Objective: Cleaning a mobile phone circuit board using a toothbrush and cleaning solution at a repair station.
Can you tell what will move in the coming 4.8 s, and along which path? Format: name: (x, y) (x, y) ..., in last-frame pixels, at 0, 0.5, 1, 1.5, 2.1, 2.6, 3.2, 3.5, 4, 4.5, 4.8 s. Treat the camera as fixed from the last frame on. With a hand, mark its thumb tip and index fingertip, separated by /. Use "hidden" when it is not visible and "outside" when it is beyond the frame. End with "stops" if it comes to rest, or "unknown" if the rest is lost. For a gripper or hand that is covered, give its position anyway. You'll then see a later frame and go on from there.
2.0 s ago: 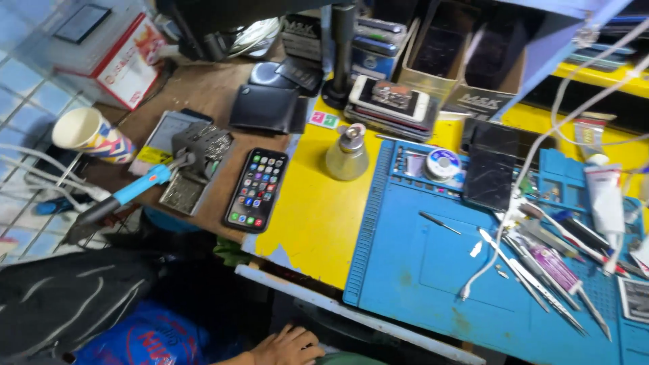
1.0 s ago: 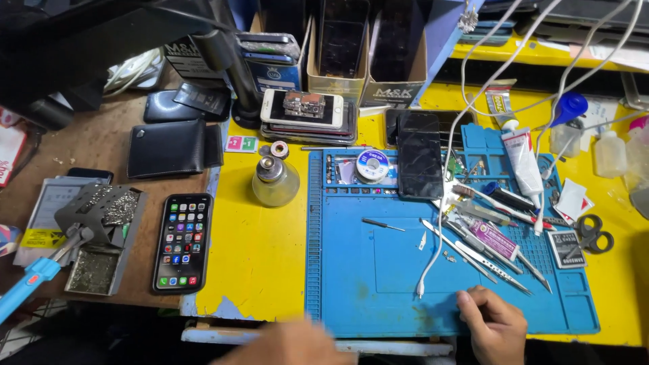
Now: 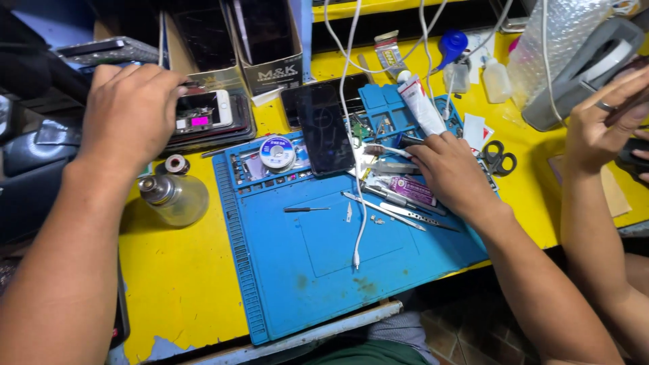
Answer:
phone circuit board with copper shield: (189, 86) (300, 186) (276, 183) (280, 186) (297, 223) (304, 231) (262, 184) (258, 182) (261, 188) stops
white and red toothbrush: (393, 151) (340, 145) (325, 166) (314, 185) (228, 182) (179, 163) (314, 153) (306, 188) (313, 173) (303, 196) (315, 178)
left hand: (178, 92)/(182, 86) (297, 189)/(292, 170) (275, 183)/(274, 169) (279, 191)/(273, 181) (301, 234)/(308, 225) (308, 233)/(316, 211) (269, 182)/(267, 178) (264, 182)/(259, 180) (268, 187)/(262, 186) stops
right hand: (412, 160)/(408, 148) (353, 163)/(344, 152) (331, 166)/(321, 154) (326, 185)/(311, 179) (248, 184)/(232, 168) (203, 162)/(195, 158) (317, 155)/(308, 144) (320, 180)/(309, 167) (320, 178)/(310, 165) (320, 181)/(309, 172) (324, 177)/(312, 168)

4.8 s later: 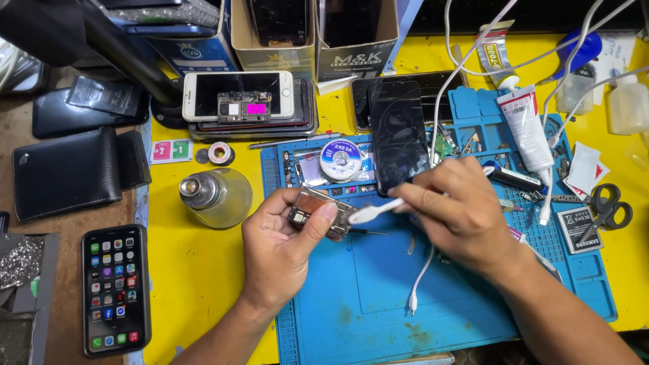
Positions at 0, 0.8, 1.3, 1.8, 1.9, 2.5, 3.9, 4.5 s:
white and red toothbrush: (388, 207) (383, 216) (378, 219) (387, 216) (385, 213) (383, 217) (444, 176) (464, 163)
left hand: (329, 211)/(321, 208) (336, 215)/(331, 208) (338, 217)/(332, 209) (337, 217)/(331, 208) (337, 216)/(331, 208) (340, 218)/(334, 213) (329, 216)/(323, 204) (331, 219)/(331, 209)
right hand: (399, 208)/(388, 195) (400, 210)/(388, 201) (394, 212)/(384, 205) (398, 209)/(392, 201) (397, 209)/(391, 200) (393, 215)/(388, 205) (453, 173)/(446, 157) (470, 163)/(468, 147)

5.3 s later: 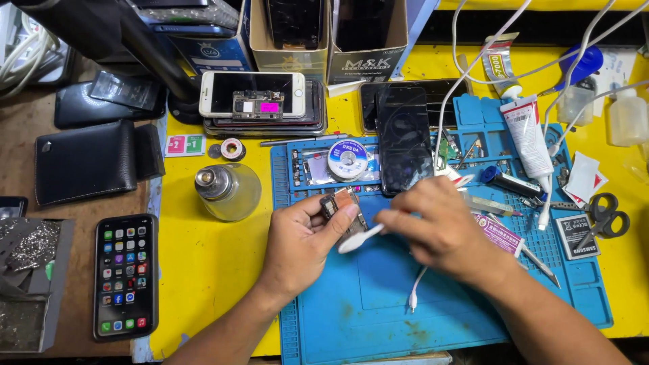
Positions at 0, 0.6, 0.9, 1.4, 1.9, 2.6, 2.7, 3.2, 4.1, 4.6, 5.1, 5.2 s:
phone circuit board with copper shield: (344, 212) (344, 216) (342, 214) (338, 211) (337, 210) (344, 197) (341, 195) (346, 206) (328, 202) (328, 207) stops
white and red toothbrush: (374, 231) (409, 194) (415, 194) (422, 185) (423, 183) (419, 191) (402, 204) (371, 234) (364, 271) (363, 277) stops
left hand: (352, 209)/(351, 203) (355, 209)/(355, 208) (349, 202)/(351, 206) (349, 201)/(350, 203) (350, 201)/(350, 200) (344, 200)/(352, 190) (344, 198)/(349, 195) (349, 207)/(353, 202) (333, 203)/(334, 190) (334, 208)/(336, 196) (333, 210)/(337, 203) (333, 210)/(336, 203)
right hand: (393, 224)/(378, 219) (418, 190)/(413, 185) (419, 188)/(417, 185) (427, 180)/(423, 175) (426, 179)/(423, 174) (427, 191)/(414, 179) (415, 201)/(399, 189) (407, 220)/(381, 215) (380, 262)/(361, 258) (369, 266)/(357, 266) stops

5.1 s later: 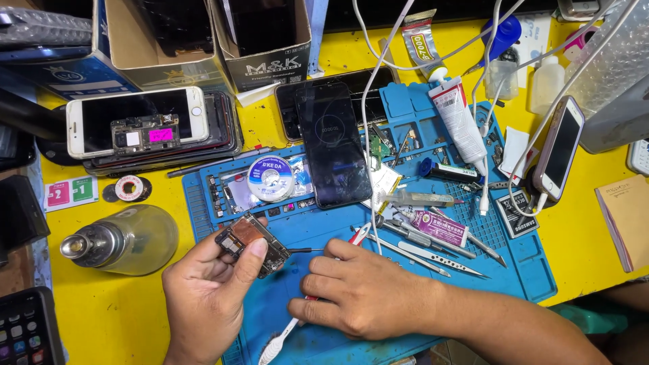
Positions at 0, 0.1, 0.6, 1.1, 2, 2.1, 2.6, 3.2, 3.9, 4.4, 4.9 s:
phone circuit board with copper shield: (253, 244) (252, 245) (252, 245) (249, 245) (243, 241) (245, 239) (251, 237) (263, 240) (264, 249) (275, 260) (282, 261)
white and red toothbrush: (296, 320) (295, 322) (295, 320) (296, 318) (296, 308) (300, 297) (307, 241) (320, 225) (341, 209) (336, 224) (362, 198)
left hand: (258, 245)/(262, 235) (258, 245)/(262, 234) (257, 246)/(259, 235) (255, 244)/(257, 235) (250, 241)/(248, 219) (251, 239)/(252, 221) (259, 239)/(262, 220) (266, 238)/(271, 219) (272, 251)/(277, 228) (280, 261)/(286, 272) (292, 274)/(295, 271)
right hand: (302, 303)/(292, 304) (303, 303)/(291, 304) (303, 303)/(291, 303) (306, 300)/(292, 300) (306, 299)/(295, 289) (318, 293)/(298, 274) (326, 233)/(314, 223) (340, 218)/(318, 219) (352, 202)/(339, 203) (352, 221)/(332, 218) (371, 191)/(365, 187)

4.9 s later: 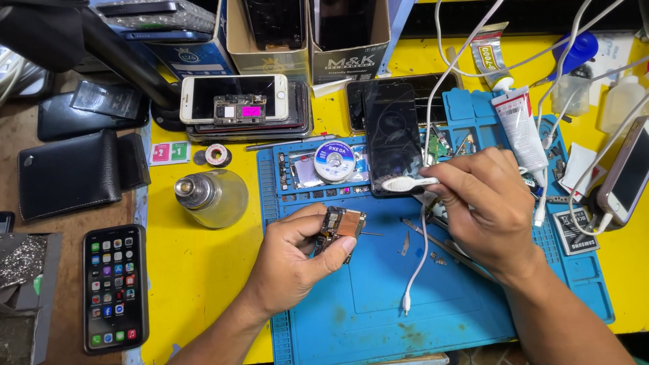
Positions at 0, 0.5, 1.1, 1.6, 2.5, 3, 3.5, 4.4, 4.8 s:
phone circuit board with copper shield: (342, 229) (340, 226) (340, 226) (339, 223) (337, 223) (299, 194) (258, 169) (258, 177) (261, 174)
white and red toothbrush: (423, 181) (433, 176) (372, 233) (368, 229) (371, 229) (463, 136) hidden hidden (498, 159)
black phone with cracked screen: (393, 138) (393, 138) (393, 138) (393, 138) (393, 138) (393, 138) (393, 138) (394, 147) (398, 152)
left hand: (351, 241)/(352, 241) (349, 238)/(349, 247) (358, 244)/(363, 228) (358, 240)/(360, 225) (356, 240)/(363, 228) (322, 210)/(327, 185) (280, 178)/(280, 162) (283, 183)/(283, 169) (287, 184)/(280, 168)
right hand: (432, 177)/(427, 172) (437, 170)/(433, 165) (404, 210)/(385, 204) (396, 215)/(380, 206) (397, 210)/(385, 202) (462, 148)/(462, 137) (413, 135)/(435, 104) (387, 92)/(391, 80) (366, 108)/(425, 82)

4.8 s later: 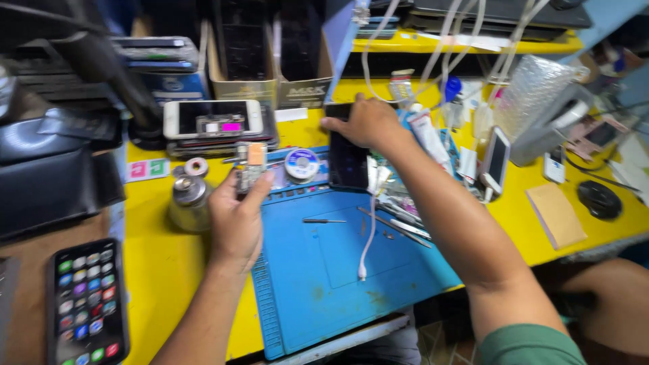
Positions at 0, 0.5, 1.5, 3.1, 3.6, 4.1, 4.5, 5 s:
phone circuit board with copper shield: (250, 167) (245, 167) (247, 164) (327, 148) (328, 152) (330, 156) (323, 177) (309, 196)
black phone with cracked screen: (349, 154) (349, 154) (302, 95) (303, 104) stops
right hand: (322, 122)/(361, 104) (322, 125)/(344, 99) (282, 68)/(317, 37) (338, 145)/(337, 140) unknown

